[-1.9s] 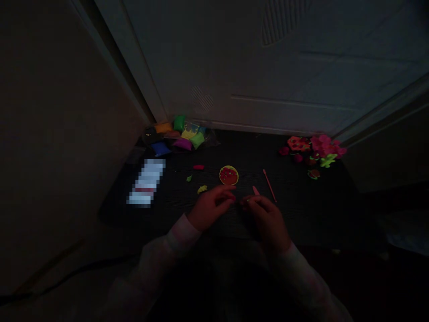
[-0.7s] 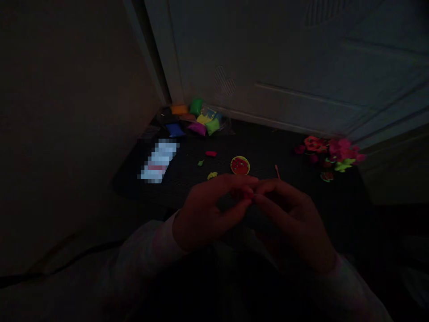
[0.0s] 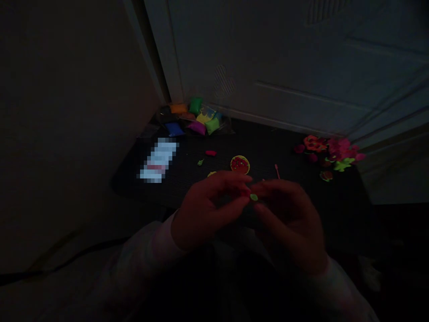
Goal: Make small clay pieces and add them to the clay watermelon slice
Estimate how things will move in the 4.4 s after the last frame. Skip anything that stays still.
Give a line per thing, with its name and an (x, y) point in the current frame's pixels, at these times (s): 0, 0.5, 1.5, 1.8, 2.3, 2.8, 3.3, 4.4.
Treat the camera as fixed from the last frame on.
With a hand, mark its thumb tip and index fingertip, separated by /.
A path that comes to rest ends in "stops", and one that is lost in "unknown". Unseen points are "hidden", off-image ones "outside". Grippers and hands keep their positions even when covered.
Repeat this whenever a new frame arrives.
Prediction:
small red and green clay piece: (251, 195) (252, 200) (252, 198) (253, 200) stops
left hand: (247, 202)/(251, 181) (250, 207)/(250, 198) (250, 203)/(245, 196) (251, 203)/(246, 196) (251, 204)/(249, 197) (251, 205)/(252, 199) stops
right hand: (257, 208)/(261, 188) (257, 212)/(251, 205) (259, 215)/(254, 208) (259, 215)/(255, 210) (258, 214)/(256, 208) (257, 212)/(256, 207) (257, 211)/(259, 206) (254, 207)/(256, 202)

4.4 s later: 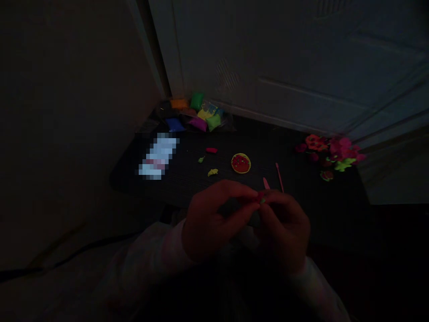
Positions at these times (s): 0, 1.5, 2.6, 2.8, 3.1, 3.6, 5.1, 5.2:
small red and green clay piece: (260, 199) (257, 198) (252, 196) (248, 191) (246, 180) (246, 172) (249, 163) (249, 164)
left hand: (253, 207)/(258, 200) (252, 206)/(254, 192) (247, 201)/(250, 183) (245, 196)/(247, 180) (241, 186)/(244, 172) (242, 175)/(242, 166) (242, 176)/(245, 174) (242, 177)/(246, 176)
right hand: (258, 207)/(260, 203) (259, 204)/(259, 200) (254, 202)/(255, 196) (252, 198)/(251, 191) (251, 186)/(249, 182) (250, 178)/(248, 173) (253, 166)/(253, 164) (252, 166)/(252, 164)

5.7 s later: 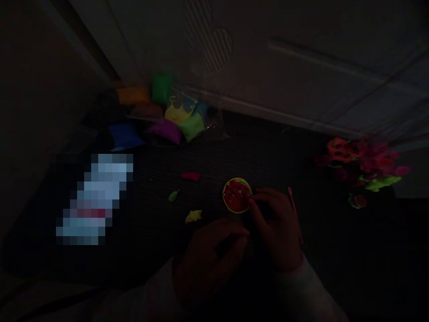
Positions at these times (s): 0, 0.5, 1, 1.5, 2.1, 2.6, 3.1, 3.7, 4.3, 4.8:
left hand: (243, 239)/(251, 237) (244, 240)/(250, 238) (242, 237)/(249, 235) (243, 240)/(249, 239) (244, 244)/(251, 241) (245, 244)/(251, 241) (244, 244)/(251, 242) (245, 246)/(251, 242) (242, 234)/(246, 220) (244, 236)/(247, 219)

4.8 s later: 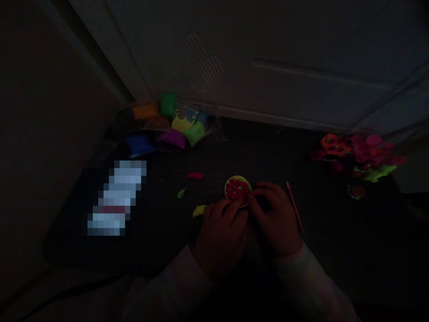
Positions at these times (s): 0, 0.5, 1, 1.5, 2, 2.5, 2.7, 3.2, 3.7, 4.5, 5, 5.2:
right hand: (251, 198)/(251, 195) (251, 198)/(251, 196) (251, 198)/(246, 191) (252, 197)/(250, 191) (248, 198)/(249, 193) (249, 198)/(249, 195) (250, 198)/(250, 195) (248, 197)/(250, 194) (253, 189)/(252, 186) (247, 199)/(248, 195) stops

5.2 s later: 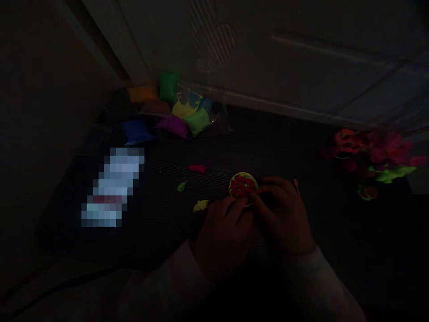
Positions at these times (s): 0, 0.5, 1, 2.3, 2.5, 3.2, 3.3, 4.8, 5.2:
left hand: (252, 228)/(254, 215) (252, 228)/(253, 214) (252, 226)/(254, 210) (245, 212)/(249, 193) (241, 210)/(245, 195) (241, 210)/(248, 192) (241, 210)/(247, 192) (250, 221)/(251, 210) (249, 222)/(251, 213)
right hand: (253, 196)/(255, 193) (255, 194)/(255, 192) (254, 194)/(256, 192) (252, 194)/(252, 191) (254, 194)/(254, 191) (257, 197)/(248, 185) (257, 197)/(248, 185) (256, 200)/(241, 191) (255, 200)/(241, 188)

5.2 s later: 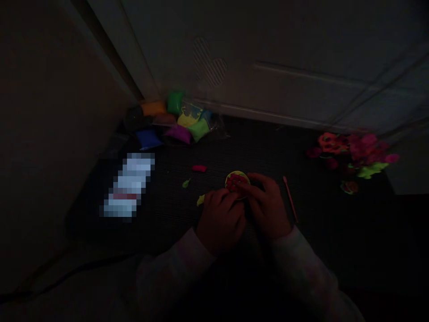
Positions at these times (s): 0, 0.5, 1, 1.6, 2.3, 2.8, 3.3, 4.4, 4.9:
oblong lump of red clay: (199, 168) (199, 168) (201, 170) (233, 224) (235, 225) (235, 228) (230, 227) (209, 164) (208, 168)
left hand: (244, 213)/(246, 206) (191, 184)/(190, 169) (206, 173)/(207, 168) (231, 228)/(236, 223) (234, 231)/(236, 229) (232, 230)/(238, 224) (233, 231)/(236, 229) (212, 167)/(212, 160) (201, 180)/(202, 167)
right hand: (249, 194)/(237, 185) (252, 193)/(244, 182) (263, 236)/(254, 219) (234, 233)/(229, 223) (251, 224)/(248, 218) (243, 229)/(234, 215) unknown

